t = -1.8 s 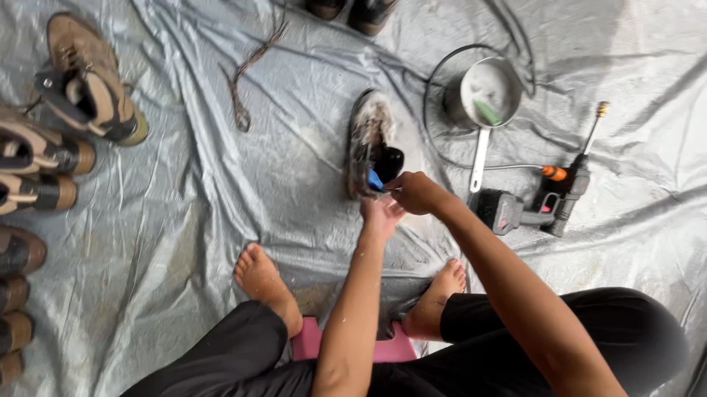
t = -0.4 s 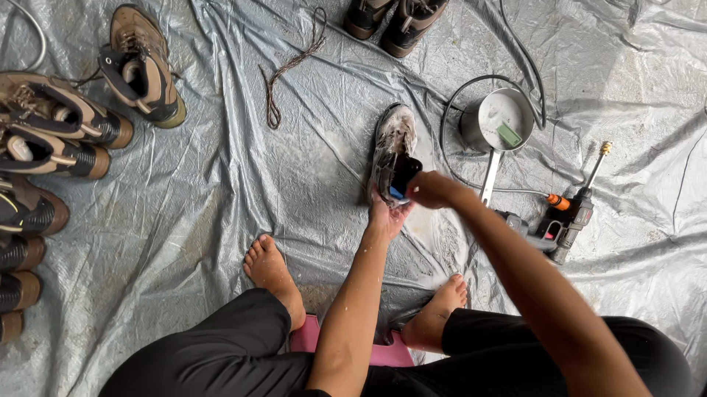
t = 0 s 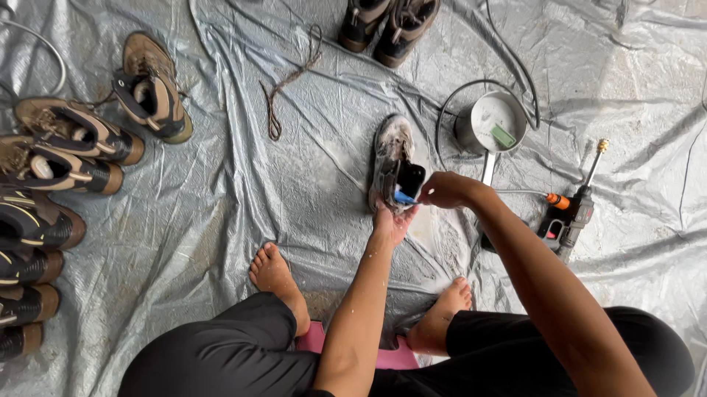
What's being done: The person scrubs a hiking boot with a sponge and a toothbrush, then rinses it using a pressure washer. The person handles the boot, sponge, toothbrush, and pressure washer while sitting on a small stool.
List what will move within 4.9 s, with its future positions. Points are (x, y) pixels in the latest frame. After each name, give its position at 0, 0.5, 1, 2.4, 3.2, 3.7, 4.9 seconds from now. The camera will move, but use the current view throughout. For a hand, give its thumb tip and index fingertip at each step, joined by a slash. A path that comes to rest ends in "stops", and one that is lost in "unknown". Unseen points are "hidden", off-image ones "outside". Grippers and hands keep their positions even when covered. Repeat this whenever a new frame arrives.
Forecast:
soapy brown hiking boot: (393, 162) (402, 181) (391, 177) (396, 177) (386, 184) (387, 189) (389, 181)
blue long-handled brush: (407, 198) (409, 225) (396, 206) (423, 186) (403, 174) (400, 195) (395, 188)
left hand: (375, 189)/(397, 190) (390, 201)/(406, 204) (374, 208)/(395, 225) (388, 150)/(377, 156) (374, 162)/(373, 162) (371, 167)/(370, 170) (373, 168)/(372, 169)
right hand: (418, 198)/(414, 200) (422, 224)/(416, 223) (410, 215)/(404, 209) (433, 210)/(431, 199) (403, 203)/(403, 194) (405, 213)/(402, 205) (403, 210)/(401, 203)

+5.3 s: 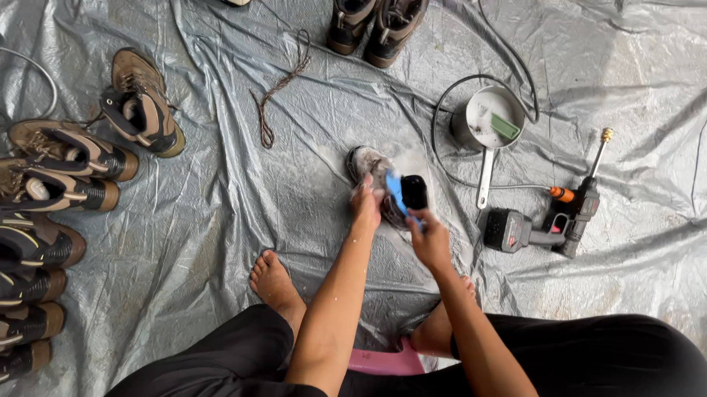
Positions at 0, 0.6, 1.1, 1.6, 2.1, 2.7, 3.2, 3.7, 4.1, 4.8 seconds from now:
soapy brown hiking boot: (386, 187) (388, 191) (382, 183) (381, 181) (384, 183) (385, 180) (381, 180) (372, 167) (382, 179) (386, 182)
blue long-handled brush: (400, 200) (392, 204) (394, 185) (400, 182) (390, 195) (387, 190) (394, 186) (386, 180) (393, 190) (400, 200)
left hand: (370, 170)/(369, 174) (365, 168)/(367, 171) (364, 165)/(364, 171) (359, 168)/(361, 174) (355, 165)/(353, 169) (357, 167)/(360, 168) (367, 142)/(363, 153) (356, 138)/(359, 150) (358, 148)/(364, 153) (360, 151)/(369, 157)
right hand: (406, 217)/(404, 208) (403, 217)/(402, 209) (404, 208)/(403, 199) (409, 202)/(408, 198) (404, 219)/(402, 211) (408, 205)/(404, 199) (398, 195)/(401, 193) (393, 187)/(399, 192) (389, 190)/(405, 212) (402, 202)/(418, 223)

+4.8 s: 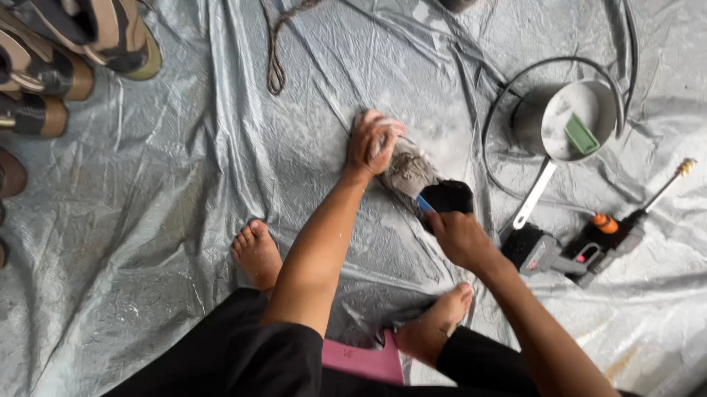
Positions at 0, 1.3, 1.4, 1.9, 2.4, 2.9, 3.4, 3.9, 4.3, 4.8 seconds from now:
soapy brown hiking boot: (413, 174) (421, 175) (425, 189) (421, 188) (419, 176) (422, 177) (426, 171) (425, 173) (430, 175) (446, 177)
blue long-handled brush: (425, 205) (440, 198) (433, 210) (465, 195) (440, 189) (459, 189) (460, 179) (455, 188) (468, 189) (449, 187)
left hand: (390, 126)/(400, 136) (382, 193)/(391, 145) (384, 192)/(391, 145) (394, 193)/(394, 144) (394, 193)/(393, 143) (387, 196)/(392, 144) (395, 196)/(395, 143) (393, 199)/(394, 146) (395, 198)/(393, 145) (445, 251)/(407, 223)
right hand: (428, 210)/(439, 237) (450, 212)/(458, 222) (432, 205)/(439, 215) (479, 193)/(490, 202) (447, 189)/(459, 195) (478, 195)/(488, 201) (473, 191)/(481, 194) (471, 199)/(477, 206) (485, 200)/(496, 204) (465, 200)/(475, 202)

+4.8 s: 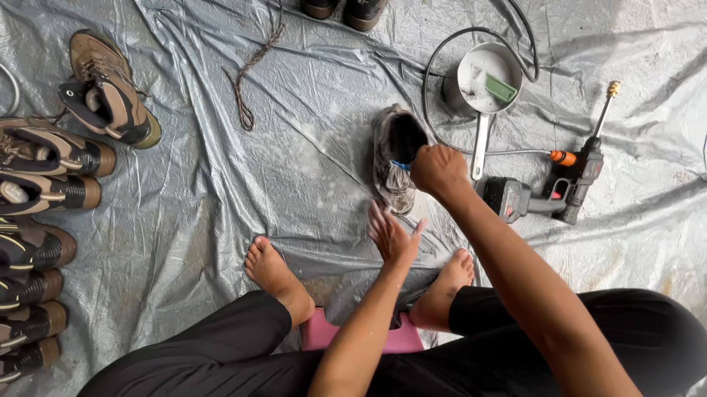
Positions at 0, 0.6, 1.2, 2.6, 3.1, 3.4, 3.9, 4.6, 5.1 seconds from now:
blue long-handled brush: (402, 165) (398, 177) (394, 169) (402, 165) (401, 175) (394, 172) (398, 175) (398, 173) (505, 153)
left hand: (422, 223)/(384, 209) (407, 195)/(377, 155) (406, 194)/(375, 152) (406, 193)/(374, 152) (403, 195)/(373, 153) (401, 196)/(375, 156) (406, 195)/(374, 154) (402, 195)/(375, 155) (410, 194)/(373, 160)
right hand: (416, 171)/(428, 172) (408, 197)/(401, 195) (410, 184)/(404, 180) (407, 177)/(399, 190) (404, 191)/(400, 209) (403, 184)/(398, 203) (408, 184)/(408, 206) (404, 186)/(404, 208) (521, 181)/(517, 210)

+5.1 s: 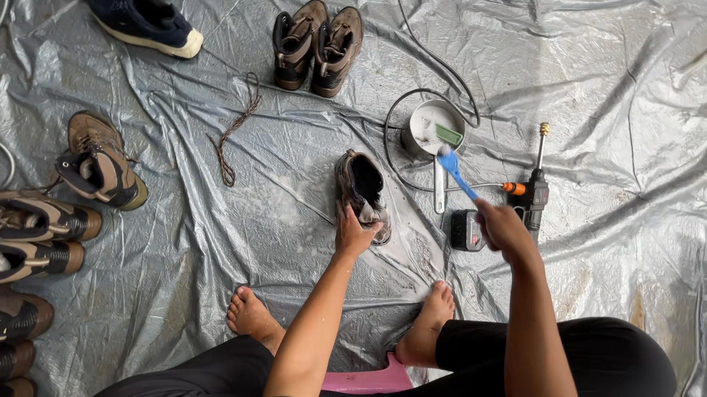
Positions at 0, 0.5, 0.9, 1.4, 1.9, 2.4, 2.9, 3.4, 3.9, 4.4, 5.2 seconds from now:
soapy brown hiking boot: (362, 195) (365, 193) (363, 195) (361, 193) (346, 191) (308, 194) (299, 198) (310, 200) (319, 201) (307, 199) (288, 192)
blue long-handled brush: (460, 179) (424, 162) stops
black cordless pressure washer: (532, 207) (532, 207) (529, 216) (587, 205) (570, 215) (453, 299) (451, 298) (453, 298) (458, 299) (459, 284) (442, 228)
left hand: (383, 223)/(348, 196) (397, 226)/(351, 223) (383, 227)/(343, 221) (389, 226)/(336, 231) (359, 230)/(325, 228) (303, 227)/(293, 236) (296, 228)/(301, 238) (305, 232)/(294, 240) (311, 235)/(283, 227) (280, 219)/(264, 190) (248, 210)/(242, 170)
right hand: (474, 200)/(475, 226) (517, 153)/(523, 151) (504, 220)/(505, 235) (569, 216)/(575, 215) (588, 266)/(590, 252) (510, 339)/(481, 311) (514, 339)/(483, 309) (514, 341)/(496, 324) (518, 343)/(492, 319) (511, 330)/(502, 323) (467, 262)/(473, 250)

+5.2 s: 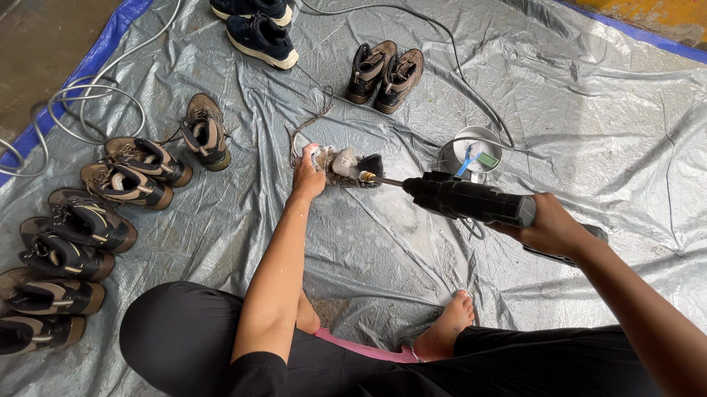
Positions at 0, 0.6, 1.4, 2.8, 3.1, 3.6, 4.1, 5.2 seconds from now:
black cordless pressure washer: (473, 203) (456, 194) (476, 191) (486, 207) (478, 214) (478, 205) (473, 205) (486, 217)
left hand: (314, 175)/(316, 144) (305, 161)/(305, 154) (307, 156)/(314, 153) (341, 128)/(327, 125) (348, 142)/(333, 141) (302, 148)/(309, 156) (291, 145)/(294, 152) (363, 132)/(348, 123)
right hand: (491, 227)/(498, 220) (472, 217)/(485, 213) (483, 210)/(489, 206) (512, 233)/(518, 229) (501, 241)/(511, 240) (496, 232)/(503, 232) (486, 226)/(485, 217) (501, 243)/(517, 248)

